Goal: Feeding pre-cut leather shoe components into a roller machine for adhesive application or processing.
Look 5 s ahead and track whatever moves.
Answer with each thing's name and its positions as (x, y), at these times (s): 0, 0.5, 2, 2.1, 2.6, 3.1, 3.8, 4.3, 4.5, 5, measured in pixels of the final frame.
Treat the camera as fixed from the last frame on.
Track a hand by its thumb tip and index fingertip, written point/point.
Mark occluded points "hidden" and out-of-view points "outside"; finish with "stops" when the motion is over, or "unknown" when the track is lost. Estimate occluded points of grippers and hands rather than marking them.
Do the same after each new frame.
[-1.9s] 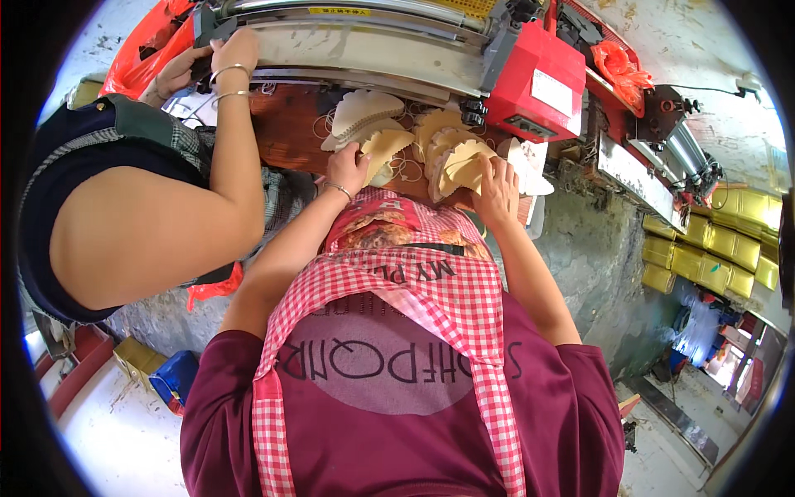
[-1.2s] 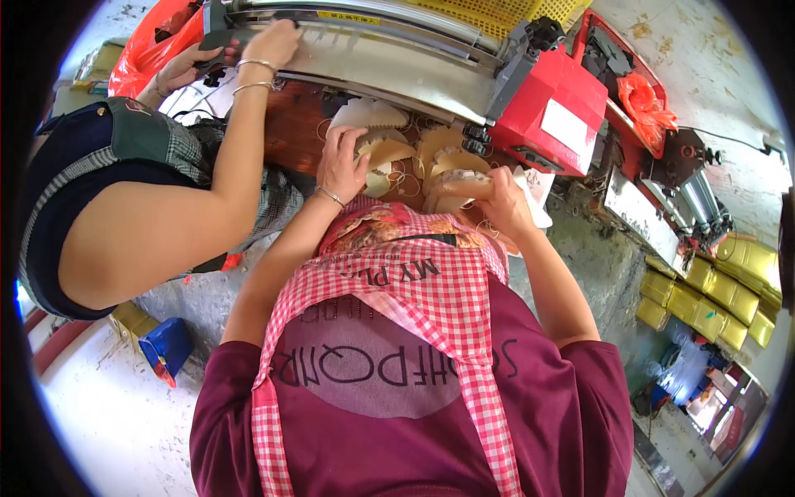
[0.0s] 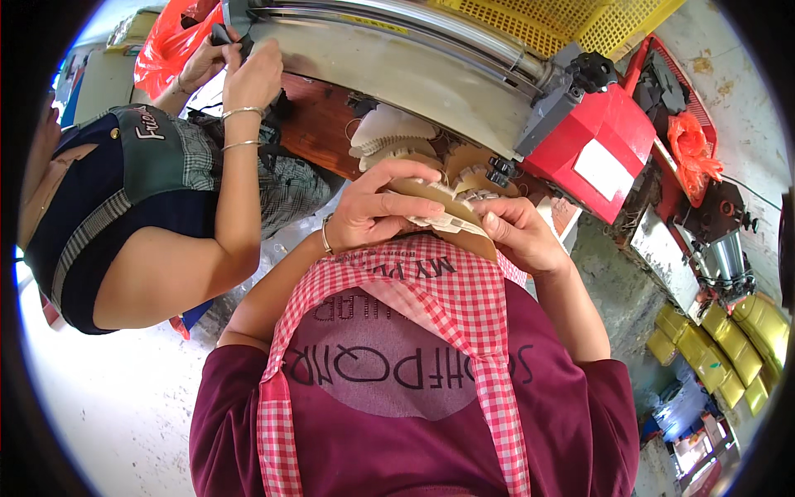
stack of tan leather pieces: (445, 215) (427, 208) (428, 183) (422, 171) (429, 187) (381, 159) (425, 166) (417, 172) (423, 173) (396, 157)
left hand: (415, 216)/(439, 208) (400, 217)/(421, 207) (386, 170)/(392, 151) (380, 164)/(392, 146) (397, 174)/(396, 168) (350, 147)/(363, 130) (397, 149)/(410, 140) (386, 159)/(399, 147) (394, 160)/(406, 148) (369, 127)/(361, 135)
right hand: (485, 219)/(453, 209) (464, 213)/(448, 192) (472, 193)/(460, 178) (476, 202)/(472, 188) (467, 185)/(456, 171) (629, 83)/(639, 53) (637, 160)/(647, 147) (665, 163)/(668, 159) (680, 165)/(680, 156) (634, 54)/(632, 38)

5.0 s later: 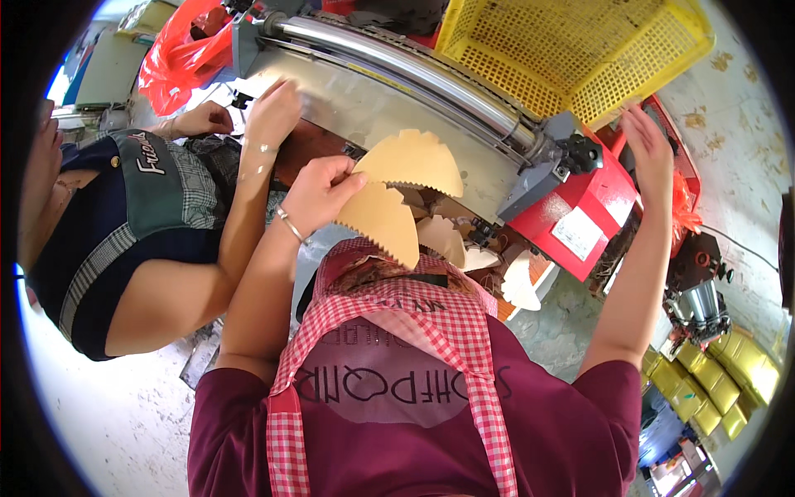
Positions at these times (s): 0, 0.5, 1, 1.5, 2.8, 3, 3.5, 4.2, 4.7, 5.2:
stack of tan leather pieces: (385, 211) (397, 165) (400, 226) (411, 163) (401, 165) (402, 168) (407, 169) (407, 172) (402, 188) (395, 176)
bunch of tan serrated leather pieces: hidden hidden hidden (447, 63) (450, 77) (455, 41) (452, 40) (455, 45) (451, 45) (473, 30)
left hand: (362, 181)/(354, 187) (373, 142)/(373, 133) (392, 191)/(409, 127) (380, 138)/(384, 131) (376, 138)/(367, 143) (374, 136)/(355, 150) (390, 136)/(372, 141) (382, 142)/(366, 152) (395, 134)/(372, 152) (376, 129)/(357, 143)
right hand: (626, 121)/(627, 101) (455, 72)/(454, 82) (456, 73)/(451, 80) (458, 58)/(452, 55) (454, 69)/(445, 65) (465, 32)/(460, 27) (465, 34)/(458, 30) (469, 31)/(462, 28) (466, 33)/(456, 33) (484, 20)/(477, 17)

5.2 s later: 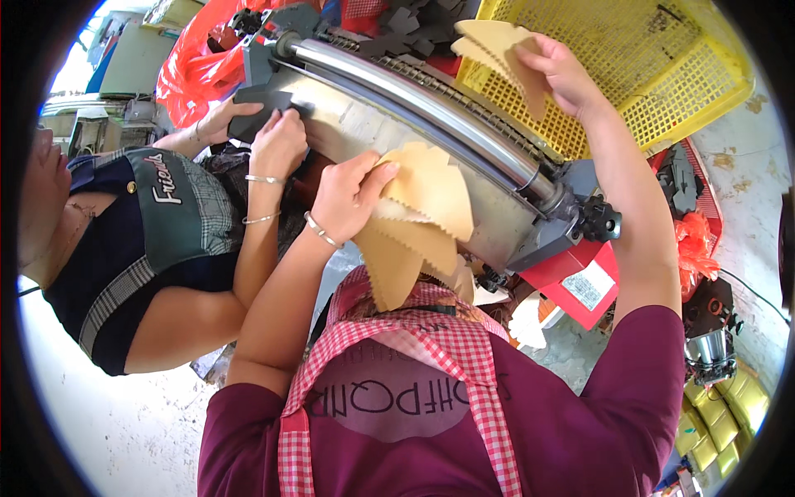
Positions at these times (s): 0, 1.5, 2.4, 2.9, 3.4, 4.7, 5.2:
stack of tan leather pieces: (410, 217) (406, 266) (405, 251) (399, 244) (435, 208) (438, 186) (447, 169)
bunch of tan serrated leather pieces: (503, 56) (513, 86) (531, 109) (547, 131) stops
bunch of tan serrated leather pieces: hidden hidden (472, 83) (446, 169) (489, 74) (484, 63) (473, 102)
left hand: (393, 167)/(374, 180) (388, 233)/(406, 223) (399, 205)/(405, 176) (411, 187)/(413, 198) (429, 156)/(406, 157) (407, 170)/(395, 173) (420, 153)/(403, 158)
right hand: (515, 48)/(507, 43) (525, 83)/(531, 83) (519, 77)/(502, 87) (495, 109)/(493, 110) (501, 66)/(500, 71) (501, 59)/(490, 52) (486, 86)/(473, 89)

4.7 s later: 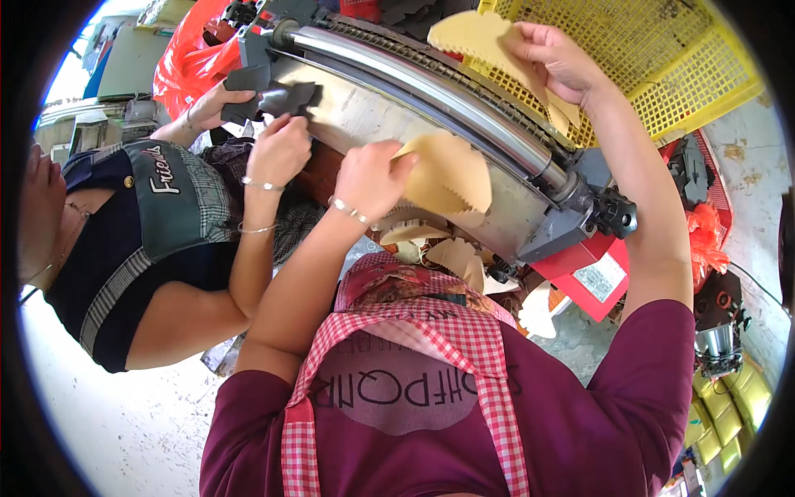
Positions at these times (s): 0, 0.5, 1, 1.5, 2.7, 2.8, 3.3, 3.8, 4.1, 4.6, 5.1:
stack of tan leather pieces: (445, 174) (453, 156) (441, 138) hidden hidden hidden hidden hidden hidden hidden hidden
bunch of tan serrated leather pieces: (488, 46) (478, 87) (484, 100) (563, 68) (556, 110) stops
stack of tan leather pieces: hidden hidden hidden (418, 231) (475, 251) (474, 240) (468, 250) (470, 263) (471, 233) (442, 238) (427, 243)
creased tan leather piece: hidden hidden hidden hidden hidden hidden (481, 245) (474, 264) (470, 201) (478, 147) (450, 182)
left hand: (412, 158)/(400, 161) (425, 141)/(407, 146) (421, 132)/(415, 132) (402, 245)/(401, 233) (461, 278)/(471, 257) (455, 259)/(460, 242) (446, 221)/(430, 232) (427, 224)/(439, 229) (417, 216)/(440, 197) (394, 204)/(416, 197) (400, 181)/(404, 193)
right hand: (506, 42)/(494, 35) (491, 70)/(478, 73) (495, 74)/(489, 74) (567, 61)/(566, 54) (511, 291)/(504, 277) (519, 285)/(500, 274) (514, 261)/(520, 266) (534, 267)/(510, 254) (545, 206)/(540, 179) (552, 166)/(546, 143) (506, 180)/(499, 145)

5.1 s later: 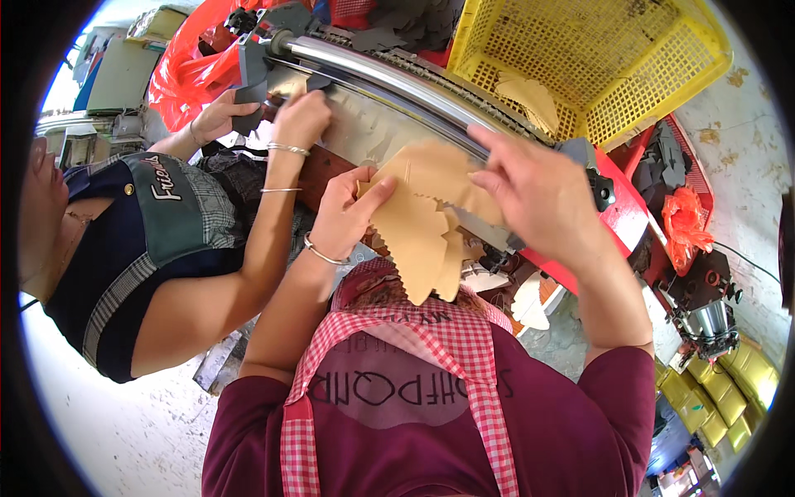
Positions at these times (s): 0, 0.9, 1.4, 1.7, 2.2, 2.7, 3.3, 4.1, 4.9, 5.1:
stack of tan leather pieces: (419, 242) (412, 210) (425, 270) (429, 264) (417, 202) (424, 174) (426, 215) (404, 244) (465, 216) (462, 208)
creased tan leather piece: (441, 174) hidden hidden (501, 53) hidden hidden hidden hidden hidden hidden
tan serrated leather piece: hidden hidden hidden hidden hidden (465, 92) (440, 70) (471, 72) hidden hidden
left hand: (393, 179)/(396, 191) (383, 182)/(388, 182) (393, 249)/(404, 243) (396, 232)/(410, 220) (382, 166)/(369, 178) (395, 156)/(393, 151) (399, 176)/(389, 180) (378, 211)/(370, 213) (420, 205)/(416, 200) (417, 193)/(408, 197)
right hand: (492, 169)/(485, 138) (471, 83)/(471, 83) (478, 99)/(481, 112) (523, 69)/(512, 58) (472, 76)/(486, 94) (475, 93)/(476, 94) (461, 87)/(449, 54) (485, 71)/(483, 71) (518, 247)/(504, 246) (506, 244)/(496, 243)

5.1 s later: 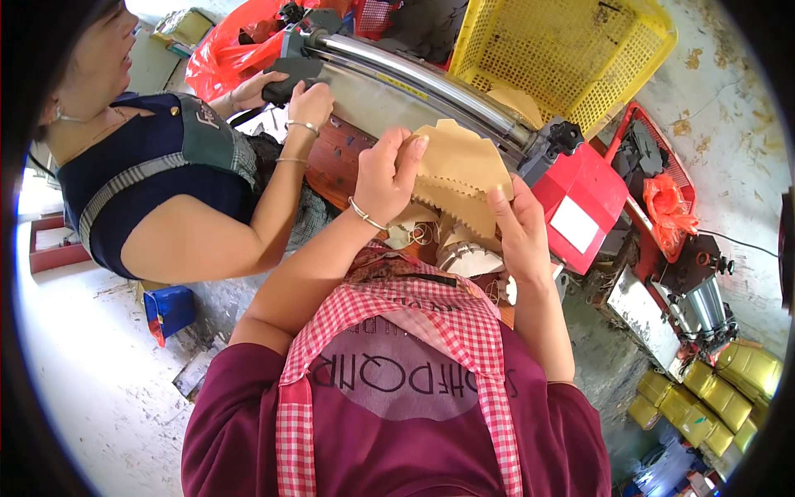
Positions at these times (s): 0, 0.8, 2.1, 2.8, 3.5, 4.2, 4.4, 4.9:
stack of tan leather pieces: (457, 176) (451, 184) (432, 177) (421, 176) (424, 165) (435, 156) (428, 157) (439, 145)
bunch of tan serrated leather pieces: hidden hidden hidden (466, 70) (466, 66) (463, 91) (471, 84) (469, 93)
left hand: (421, 139)/(413, 149) (419, 154)/(420, 169) (418, 125)/(402, 136) (408, 132)/(389, 140) (410, 129)/(391, 139) (422, 124)/(398, 133) (404, 135)/(395, 141) (424, 124)/(415, 129)
right hand: (496, 182)/(487, 188) (494, 188)/(490, 182) (464, 93)/(464, 98) (469, 65)/(465, 66) (474, 53)/(466, 62) (469, 80)/(464, 85) (474, 75)/(469, 71) (471, 82)/(468, 88)

